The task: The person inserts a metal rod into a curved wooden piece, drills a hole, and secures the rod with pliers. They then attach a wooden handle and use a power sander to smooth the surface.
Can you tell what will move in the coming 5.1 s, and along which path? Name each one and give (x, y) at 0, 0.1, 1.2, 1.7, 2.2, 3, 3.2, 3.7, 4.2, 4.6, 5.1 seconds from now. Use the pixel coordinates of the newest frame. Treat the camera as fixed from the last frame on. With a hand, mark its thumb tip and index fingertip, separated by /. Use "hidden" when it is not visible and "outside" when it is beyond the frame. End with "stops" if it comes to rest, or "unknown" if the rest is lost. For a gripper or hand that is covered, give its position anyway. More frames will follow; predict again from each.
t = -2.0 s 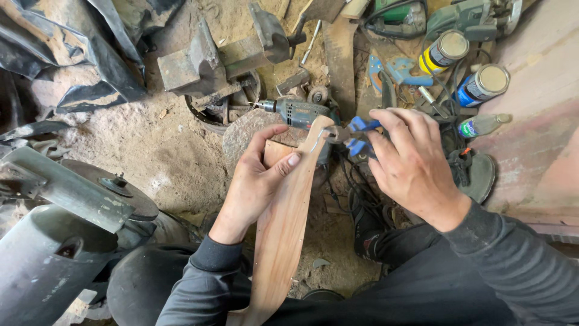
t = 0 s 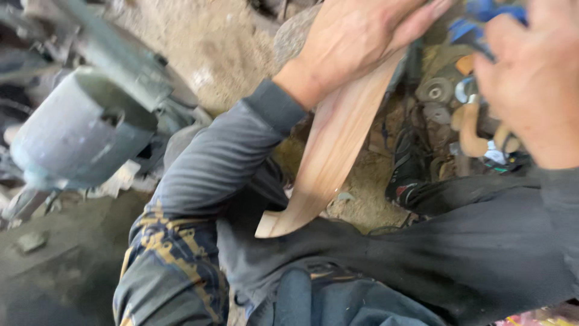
curved wooden sheath: hidden (344, 122) (336, 131) (340, 132) (330, 134) (350, 165) (314, 146) (371, 68) outside outside outside
blue-handled pliers: (475, 23) (473, 25) (440, 36) (438, 44) (489, 25) (358, 180) stops
large knife with wooden handle: (513, 69) (513, 69) (513, 69) (513, 69) (513, 69) (513, 69) (513, 69) (513, 69) (496, 52) (505, 50) (441, 91)
right hand: (493, 69)/(504, 60) (494, 69)/(509, 56) (469, 50)/(480, 54) (452, 67)/(475, 66) (470, 59)/(504, 60) (441, 85)/(436, 82) (425, 104)/(424, 109) (408, 114)/(386, 98) (453, 68)/(472, 66) (469, 86)/(471, 98) (487, 179)/(518, 171)

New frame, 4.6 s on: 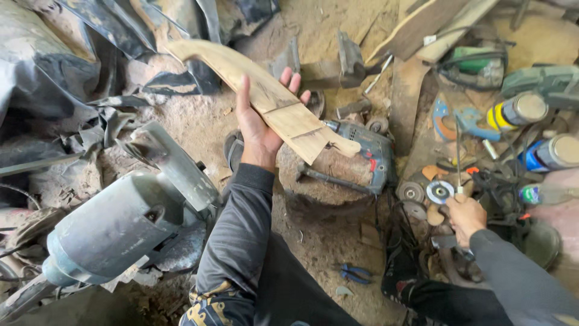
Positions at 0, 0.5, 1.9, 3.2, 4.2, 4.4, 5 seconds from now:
curved wooden sheath: (258, 91) (255, 95) (298, 98) (292, 98) (266, 98) (267, 95) (272, 100)
large knife with wooden handle: (459, 168) (421, 196) (369, 195) (370, 205) (399, 184) (396, 187) (362, 191)
left hand: (245, 81)/(275, 71) (245, 85)/(257, 74) (296, 94)/(307, 78) (302, 120)/(306, 78) (271, 123)/(268, 74) (278, 124)/(273, 75) (289, 109)/(297, 90)
right hand: (439, 191)/(442, 200) (474, 271)/(497, 264) (405, 241)/(416, 215) (371, 224)/(387, 219) (425, 205)/(403, 199) (421, 198)/(401, 200) (366, 226)/(382, 220)

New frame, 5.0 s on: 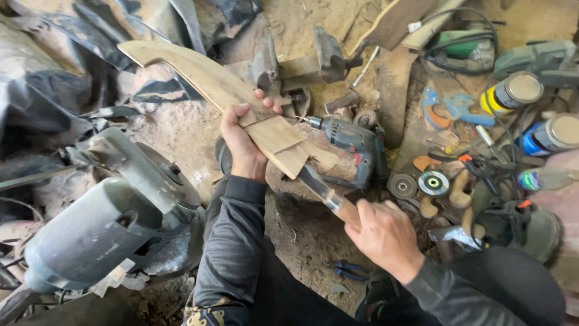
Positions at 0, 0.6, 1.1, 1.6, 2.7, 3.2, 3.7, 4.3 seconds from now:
curved wooden sheath: (237, 100) (272, 107) (199, 109) (273, 146) (304, 211) (307, 198) (296, 215) (264, 214)
large knife with wooden handle: (318, 186) (342, 200) (376, 223) (428, 156) (415, 156) stops
small dark hammer: (310, 174) (310, 174) (310, 174) (310, 174) (310, 174) (310, 174) (310, 174) (304, 193)
left hand: (254, 107)/(263, 88) (286, 120)/(303, 117) (195, 98)/(207, 90) (282, 154)/(293, 148) (317, 234)/(307, 228) (306, 202)/(302, 199) (283, 195)/(286, 185) (255, 199)/(251, 184)
right hand: (344, 222)/(360, 215) (341, 216)/(355, 208) (424, 286)/(437, 276) (428, 196)/(440, 189) (346, 226)/(353, 219) (435, 153)/(439, 141) (392, 161)/(402, 154) (321, 210)/(328, 204)

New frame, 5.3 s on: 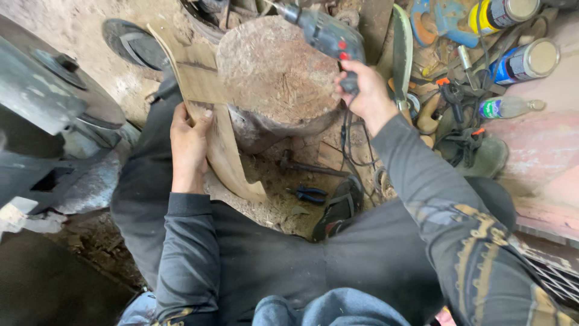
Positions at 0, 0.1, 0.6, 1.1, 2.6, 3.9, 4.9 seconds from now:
curved wooden sheath: (213, 122) (193, 116) (226, 105) (269, 130) (302, 98) (318, 97) (323, 85)
electric drill with red trigger: (332, 38) (341, 49) (329, 177) (313, 177) stops
blue angle grinder with sanding disc: (356, 59) (356, 59) (356, 59) (356, 59) (415, 89) (348, 111) (346, 118)
left hand: (209, 104)/(198, 87) (193, 100)/(180, 82) (228, 88)/(213, 68) (276, 101)/(247, 78) (401, 165)/(386, 153) (292, 131)/(294, 146) (300, 133)/(300, 143)
right hand: (341, 61)/(342, 65) (356, 76)/(357, 80) (346, 185)/(347, 180) (333, 147)/(342, 149) (455, 89)/(403, 86) (334, 131)/(356, 87) (332, 137)/(351, 94)

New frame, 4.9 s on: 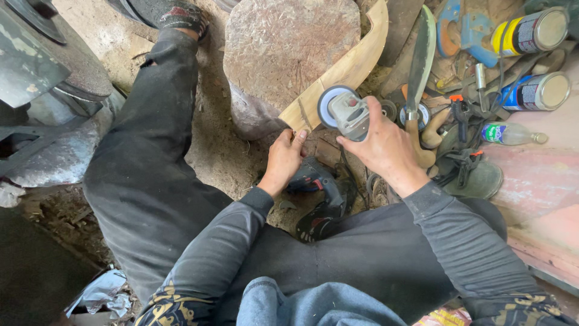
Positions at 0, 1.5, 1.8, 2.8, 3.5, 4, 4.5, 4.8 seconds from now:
curved wooden sheath: (339, 81) (338, 79) (337, 79) (339, 78) (318, 70) (308, 61) (286, 58) (283, 61)
blue angle grinder with sanding disc: (355, 120) (346, 114) (346, 117) (349, 114) (385, 89) (434, 74) (386, 52) (382, 51)
left hand: (306, 129)/(302, 139) (305, 128)/(298, 134) (305, 128)/(298, 136) (307, 129)/(299, 134) (294, 122)/(293, 135) (293, 119)/(301, 125) (285, 125)/(291, 128) (281, 130)/(286, 132)
right hand: (341, 140)/(369, 97) (336, 135)/(363, 90) (336, 140)/(362, 96) (338, 138)/(366, 93) (365, 107)/(406, 67) (471, 42)/(422, 55) (416, 29)/(370, 32) (409, 37)/(369, 35)

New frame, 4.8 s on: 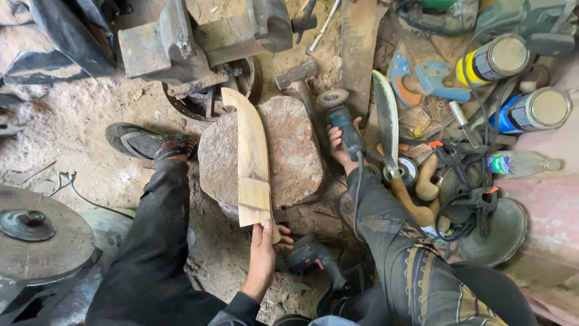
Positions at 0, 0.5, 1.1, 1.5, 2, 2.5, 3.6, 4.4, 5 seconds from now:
curved wooden sheath: (253, 161) (253, 160) (253, 162) (254, 158) (254, 158) (254, 158) (255, 154) (263, 188) (264, 179)
electric drill with red trigger: (310, 255) (310, 255) (310, 255) (310, 255) (313, 257) (267, 281) (263, 305) stops
blue angle grinder with sanding disc: (342, 125) (340, 123) (336, 134) (332, 141) (325, 148) (325, 159) stops
small flat wooden piece: hidden hidden hidden hidden hidden hidden (398, 207) (308, 207) (269, 273)
left hand: (266, 222)/(275, 219) (266, 222)/(276, 219) (267, 217)/(276, 216) (268, 217)/(278, 219) (314, 276)/(307, 234) (279, 268)/(295, 244) (260, 190)/(281, 168) (196, 166)/(223, 141) (203, 197)/(211, 152)
right hand: (363, 106)/(325, 116) (358, 106)/(324, 117) (327, 144)/(332, 149) (325, 152)/(346, 162) (325, 158)/(355, 157) (316, 241)/(318, 218) (419, 236)/(393, 178) (324, 230)/(338, 196) (315, 273)/(296, 287)

